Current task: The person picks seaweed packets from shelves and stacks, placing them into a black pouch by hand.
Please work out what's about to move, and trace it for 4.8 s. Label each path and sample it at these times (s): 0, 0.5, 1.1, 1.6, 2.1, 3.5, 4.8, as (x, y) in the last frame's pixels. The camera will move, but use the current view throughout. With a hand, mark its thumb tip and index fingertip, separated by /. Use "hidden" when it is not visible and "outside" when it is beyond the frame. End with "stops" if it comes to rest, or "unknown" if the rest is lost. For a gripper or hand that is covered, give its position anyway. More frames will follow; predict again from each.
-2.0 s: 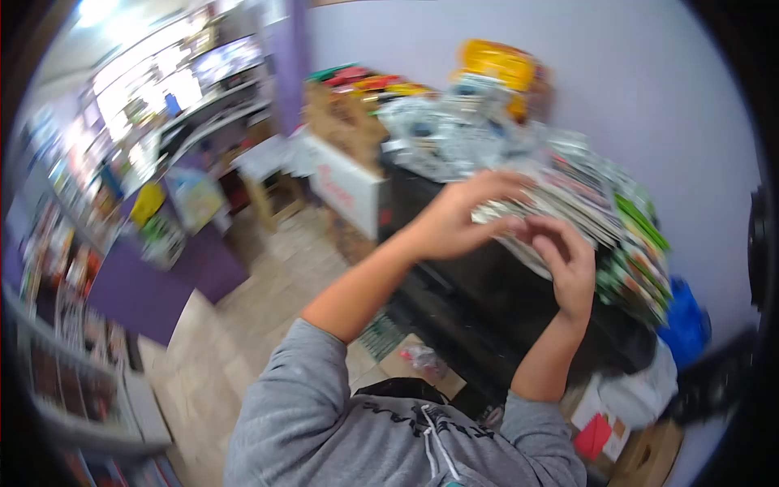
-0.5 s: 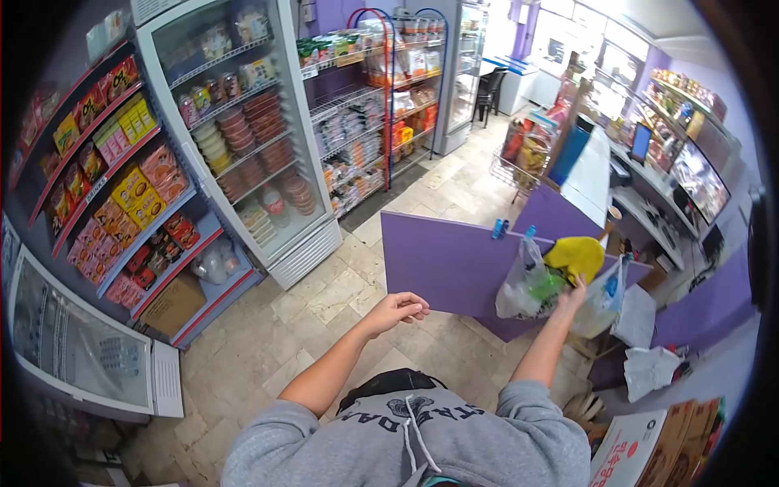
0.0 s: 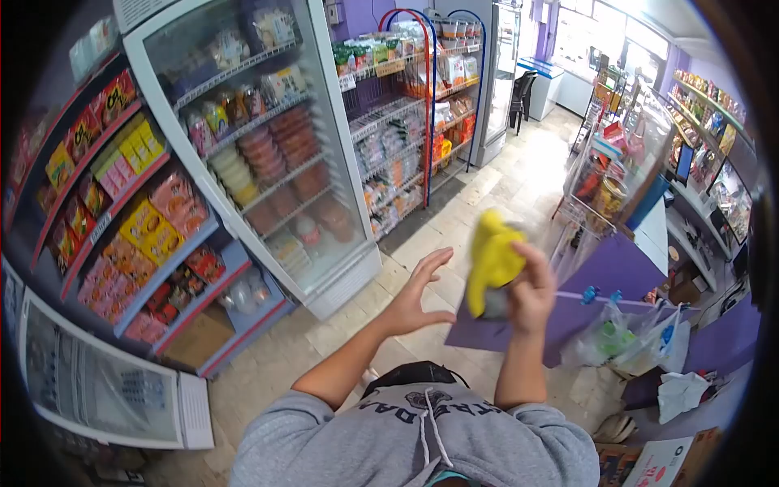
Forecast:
yellow and gray cleaning cloth: (493, 263) (319, 164) (395, 108) (407, 98) (425, 61) (428, 77) (366, 105)
left hand: (454, 315)/(452, 258) (324, 206)/(325, 199) (393, 144)/(404, 145) (409, 113)/(414, 113) (433, 71)/(432, 70) (424, 103)/(421, 102) (351, 136)/(348, 133)
right hand: (511, 283)/(514, 245) (359, 175)/(358, 169) (402, 122)/(403, 112) (429, 110)/(429, 106) (443, 87)/(441, 88) (426, 75)/(426, 75) (428, 71)/(428, 72)

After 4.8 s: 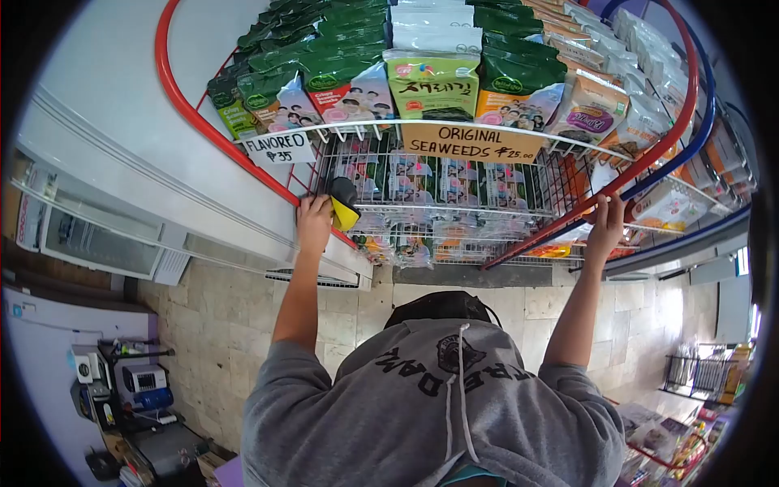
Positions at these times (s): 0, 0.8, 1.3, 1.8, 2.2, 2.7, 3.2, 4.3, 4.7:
yellow and gray cleaning cloth: (343, 205) (493, 201) (551, 192) (566, 199) (554, 185) (546, 204) (553, 187) stops
left hand: (328, 212)/(330, 201) (500, 204)/(502, 203) (573, 182)/(571, 180) (576, 191)/(578, 187) (574, 188)/(576, 186) (566, 193)/(565, 186) (563, 184)/(560, 179) (559, 192)/(558, 186) (566, 192)/(564, 187)
right hand: (603, 197)/(605, 193) (495, 195)/(489, 185) (614, 212)/(613, 203) (593, 201)/(601, 201) (592, 200)/(597, 196) stops

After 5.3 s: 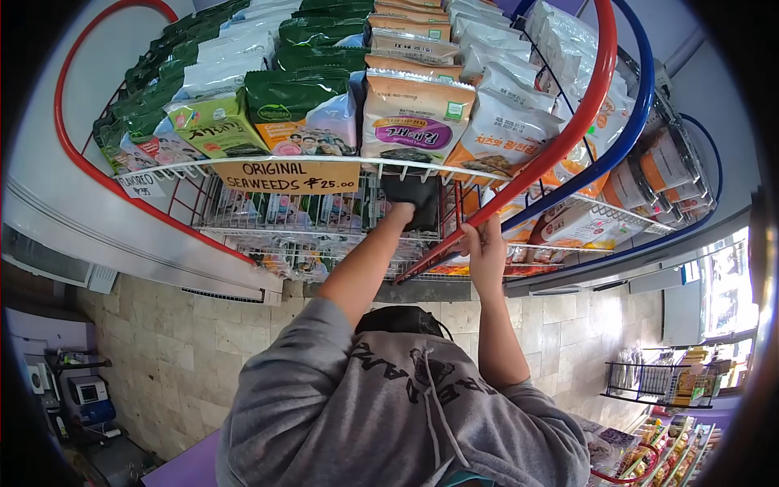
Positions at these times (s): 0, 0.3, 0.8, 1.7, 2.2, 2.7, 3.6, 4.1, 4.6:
yellow and gray cleaning cloth: (413, 195) (431, 203) (387, 205) (336, 199) (240, 184) (235, 206) (244, 177) (234, 202) (224, 192)
left hand: (428, 179)/(424, 169) (440, 174)/(438, 169) (391, 199)/(390, 187) (279, 236)/(285, 231) (256, 235)/(251, 227) (260, 235)/(255, 229) (259, 235)/(253, 230) (255, 235)/(251, 232) (229, 240)/(227, 226)
right hand: (465, 226)/(473, 226) (465, 225)/(475, 228) (413, 251)/(412, 239) (336, 219)/(323, 208) (267, 194)/(246, 190) (257, 215)/(240, 216) (251, 185)/(241, 175) (255, 217)/(234, 212) (218, 183)/(214, 170)

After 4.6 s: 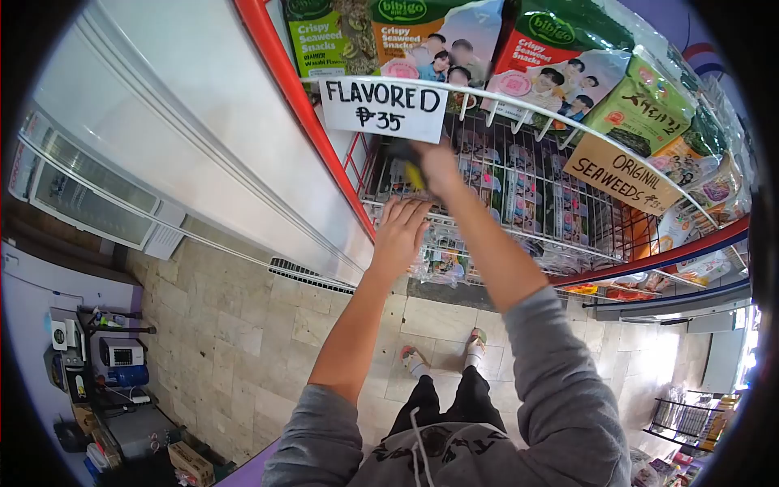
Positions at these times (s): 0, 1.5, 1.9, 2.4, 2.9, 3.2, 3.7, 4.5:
yellow and gray cleaning cloth: (410, 164) (373, 172) (409, 165) (491, 149) (538, 194) (538, 199) (552, 209) (586, 194)
left hand: (430, 226)/(431, 208) (432, 236)/(430, 210) (432, 231)/(431, 206) (431, 232)/(432, 206) (438, 236)/(436, 207) (438, 235)/(437, 204) (500, 249)/(502, 215) (549, 248)/(547, 235)
right hand: (406, 151)/(398, 135) (377, 166)/(372, 145) (403, 140)/(408, 127) (526, 162)/(529, 146) (543, 168)/(551, 157) (540, 169)/(547, 161) (554, 200)/(557, 187) (591, 177)/(595, 176)

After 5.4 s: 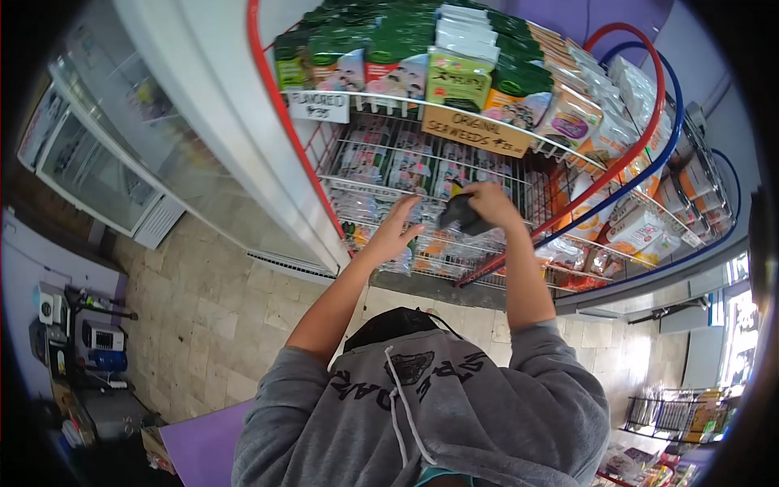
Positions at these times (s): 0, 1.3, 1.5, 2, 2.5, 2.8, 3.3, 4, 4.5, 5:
yellow and gray cleaning cloth: (463, 212) (106, 284) (103, 321) (96, 377) (75, 396) (68, 418) hidden hidden hidden hidden
left hand: (421, 227)/(418, 197) (87, 280)/(92, 279) (87, 320)/(92, 320) (88, 389)/(91, 389) (82, 433)/(84, 433) unknown
right hand: (471, 203)/(463, 195) (109, 267)/(106, 283) (99, 304)/(99, 319) (85, 369)/(89, 379) (68, 393)/(70, 401) unknown

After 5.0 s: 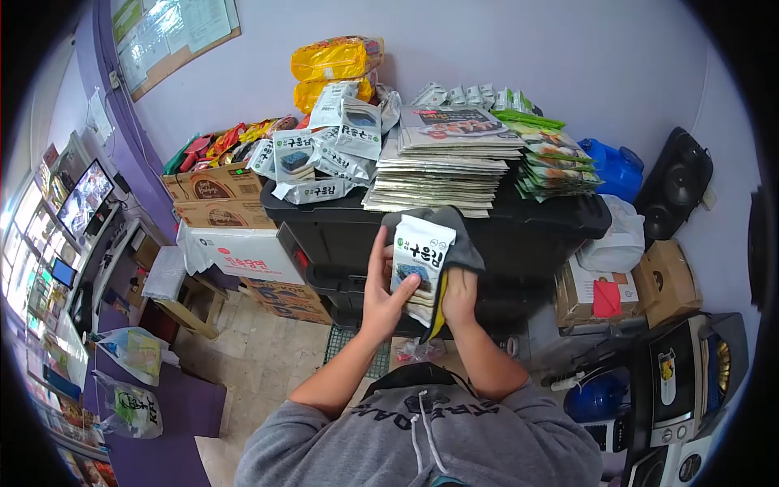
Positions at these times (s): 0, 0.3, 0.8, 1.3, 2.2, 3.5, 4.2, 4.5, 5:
yellow and gray cleaning cloth: (455, 250) (440, 259) (401, 244) (342, 245) (317, 273) (319, 266) (309, 273) (318, 235) (304, 278)
white seaweed packet: (420, 268) (384, 256) (382, 269) (329, 247) (312, 260) (339, 257) (340, 231) (337, 291) (332, 315)
left hand: (418, 276)/(391, 232) (387, 265)/(383, 249) (380, 294)/(372, 246) (320, 266)/(319, 239) (282, 274)/(294, 245) (312, 267)/(347, 264) (298, 253)/(337, 248) (304, 265)/(330, 250) (311, 304)/(314, 281)
right hand: (448, 258)/(445, 239) (433, 276)/(430, 251) (380, 245)/(384, 221) (337, 240)/(340, 209) (308, 269)/(312, 247) (312, 282)/(313, 246) (298, 282)/(307, 242) (308, 256)/(317, 215) (293, 257)/(305, 256)

